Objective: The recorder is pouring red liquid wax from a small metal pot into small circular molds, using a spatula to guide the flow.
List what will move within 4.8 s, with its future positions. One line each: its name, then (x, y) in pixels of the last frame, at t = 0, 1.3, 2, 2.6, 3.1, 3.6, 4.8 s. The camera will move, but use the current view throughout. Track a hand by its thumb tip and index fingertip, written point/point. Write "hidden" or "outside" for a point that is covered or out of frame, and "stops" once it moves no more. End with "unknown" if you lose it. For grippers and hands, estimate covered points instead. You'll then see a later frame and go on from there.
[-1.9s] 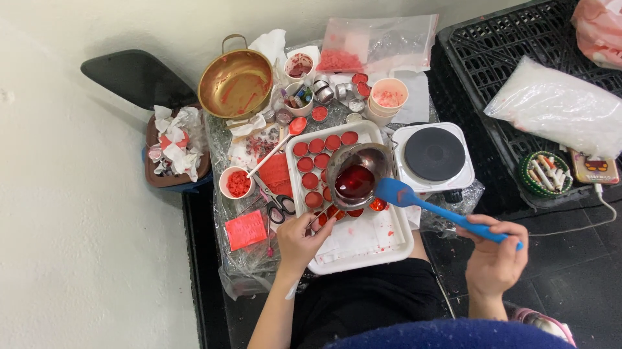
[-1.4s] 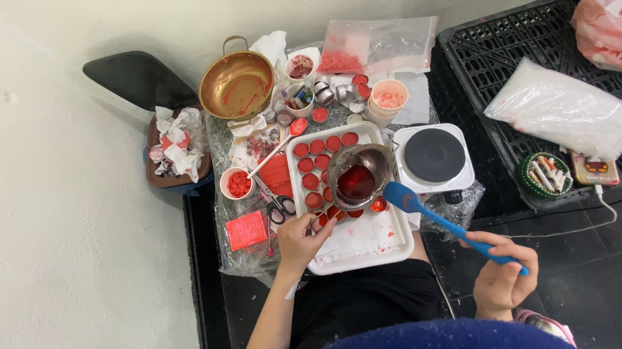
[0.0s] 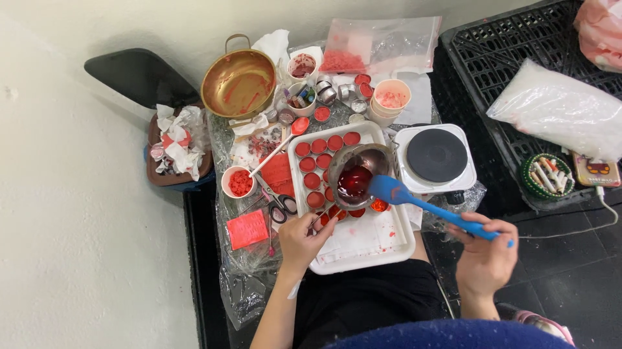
small steel melting pot: (361, 177) (346, 178) (300, 201) (287, 205) (295, 207) (294, 207) (305, 199)
blue silicone spatula: (435, 210) (414, 202) (363, 213) (375, 232) (355, 219) (360, 219) (362, 212)
left hand: (335, 219)/(316, 231) (324, 224)/(308, 234) (289, 249)/(274, 264) (278, 254)/(265, 273) (283, 254)/(269, 272) (283, 256)/(268, 273) (291, 247)/(277, 262)
right hand: (508, 234)/(487, 229) (464, 227)/(453, 216) (418, 217)/(404, 214) (424, 251)/(410, 245) (394, 230)/(385, 227) (411, 225)/(399, 222) (403, 212)/(395, 209)

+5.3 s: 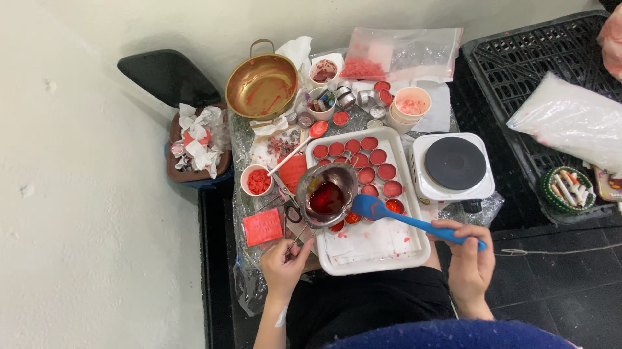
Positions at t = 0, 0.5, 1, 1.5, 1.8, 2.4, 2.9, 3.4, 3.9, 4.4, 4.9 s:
small steel melting pot: (327, 194) (328, 194) (329, 195) (328, 196) (327, 196) (328, 195) (337, 192) (347, 187) (350, 185) (349, 187) (359, 187)
blue silicone spatula: (414, 222) (413, 231) (398, 219) (387, 212) (413, 223) (416, 229) (386, 211) (433, 220) (443, 233) (419, 213) (411, 203)
left hand: (310, 241)/(294, 254) (312, 239)/(295, 253) (312, 240)/(296, 253) (310, 240)/(294, 254) (310, 241)/(295, 255) (311, 241)/(296, 253) (318, 238)/(301, 251) (327, 233)/(310, 245) (329, 231)/(311, 240) (327, 232)/(310, 243) (336, 231)/(317, 243)
right hand: (471, 240)/(458, 231) (467, 261)/(453, 252) (435, 246)/(429, 240) (447, 220)/(435, 214) (470, 242)/(462, 231) (469, 259)/(466, 249) (425, 223)/(416, 219) (497, 244)/(487, 234) (501, 271)/(499, 259) (465, 239)/(461, 231) (471, 219)/(460, 215)

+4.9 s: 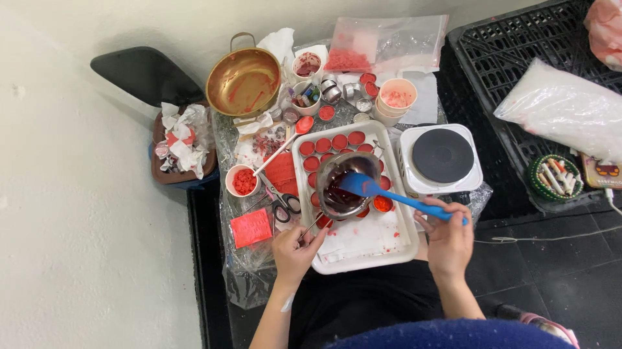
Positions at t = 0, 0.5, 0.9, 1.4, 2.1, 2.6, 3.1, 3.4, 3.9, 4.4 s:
small steel melting pot: (347, 185) (364, 176) (363, 176) (359, 176) (301, 172) (277, 194) (292, 201) (302, 206) stops
blue silicone spatula: (399, 199) (459, 213) (462, 226) (450, 218) (385, 185) (338, 205) (348, 203) (352, 205) (354, 206) (357, 208)
left hand: (325, 231)/(307, 243) (339, 221)/(321, 231) (338, 219)/(321, 229) (338, 222)/(321, 234) (291, 225)/(282, 240) (260, 245)/(270, 258) (267, 246)/(261, 270) (275, 250)/(265, 269) (277, 249)/(264, 273) (278, 250)/(264, 275)
right hand: (459, 213)/(448, 209) (531, 244)/(518, 237) (531, 265)/(518, 251) (516, 248)/(503, 237) (445, 201)/(432, 196) (369, 213)/(366, 208) (379, 213)/(373, 211) (383, 215)/(377, 214) stops

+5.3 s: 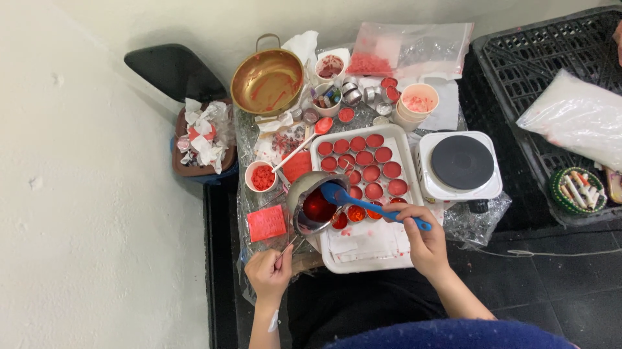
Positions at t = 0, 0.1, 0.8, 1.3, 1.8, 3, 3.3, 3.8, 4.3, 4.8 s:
small steel melting pot: (318, 203) (318, 202) (314, 199) (314, 199) (316, 200) (341, 193) (342, 192) (342, 191) (345, 185) (366, 183)
blue silicone spatula: (373, 208) (372, 208) (371, 207) (372, 208) (373, 208) (408, 207) (409, 208) (407, 207) (412, 206) (433, 211)
left hand: (291, 245)/(277, 269) (291, 244)/(278, 268) (288, 242)/(280, 261) (289, 243)/(280, 262) (292, 244)/(280, 264) (313, 234)/(295, 253) (312, 235)/(296, 253) (313, 232)/(296, 251) (313, 225)/(296, 247) (329, 225)/(310, 243)
right hand: (406, 219)/(399, 216) (405, 219)/(398, 217) (404, 216)/(396, 214) (405, 217)/(398, 215) (408, 217)/(400, 215) (449, 226)/(441, 222) (451, 226)/(443, 223) (447, 222)/(439, 219) (454, 221)/(446, 217) (479, 230)/(471, 226)

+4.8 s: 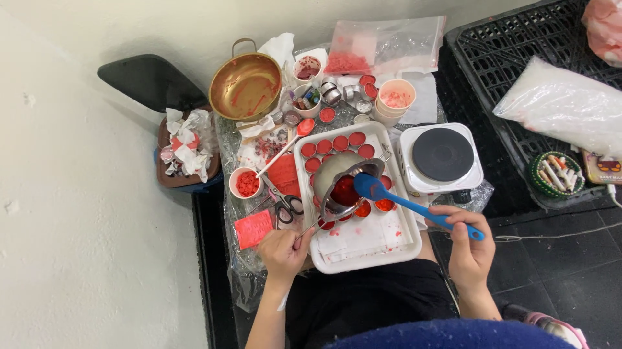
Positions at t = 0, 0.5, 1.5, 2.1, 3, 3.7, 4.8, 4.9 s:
small steel melting pot: (347, 184) (350, 184) (353, 181) (377, 172) (381, 173) (381, 173) (317, 157) (307, 156)
blue silicone spatula: (413, 207) (418, 206) (416, 203) (447, 202) (454, 205) (453, 205) (405, 185) (405, 182)
left hand: (314, 229)/(295, 248) (317, 227)/(296, 247) (318, 222)/(298, 240) (337, 210)/(317, 226) (341, 213)/(317, 230) (341, 215)/(317, 231) (286, 203)/(274, 222) (277, 204)/(267, 221)
right hand: (457, 223)/(450, 219) (463, 223)/(456, 220) (459, 218)/(451, 214) (497, 221)/(489, 216) (507, 229)/(498, 226) (508, 230)/(498, 225) (462, 202)/(450, 198) (462, 202)/(449, 198)

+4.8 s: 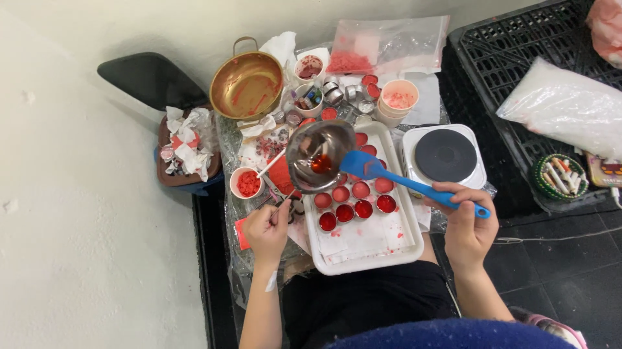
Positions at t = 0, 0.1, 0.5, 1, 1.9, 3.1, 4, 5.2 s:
small steel melting pot: (321, 156) (310, 155) (283, 157) (284, 150) (311, 145) (314, 142) (315, 138) (344, 144)
blue silicone spatula: (409, 184) (410, 181) (403, 184) (395, 191) (390, 184) (393, 189) (399, 190) (438, 183)
left hand: (289, 202)/(277, 221) (280, 203)/(270, 220) (261, 204)/(254, 224) (264, 196)/(256, 216) (290, 188)/(277, 204) (291, 187)/(277, 203) (291, 184)/(276, 204) (315, 189)/(295, 207)
right hand: (467, 202)/(454, 197) (467, 202)/(454, 198) (452, 199)/(442, 197) (437, 198)/(429, 197) (433, 187)/(425, 185) (436, 193)/(428, 191) (444, 194)/(435, 191) (502, 202)/(487, 205)

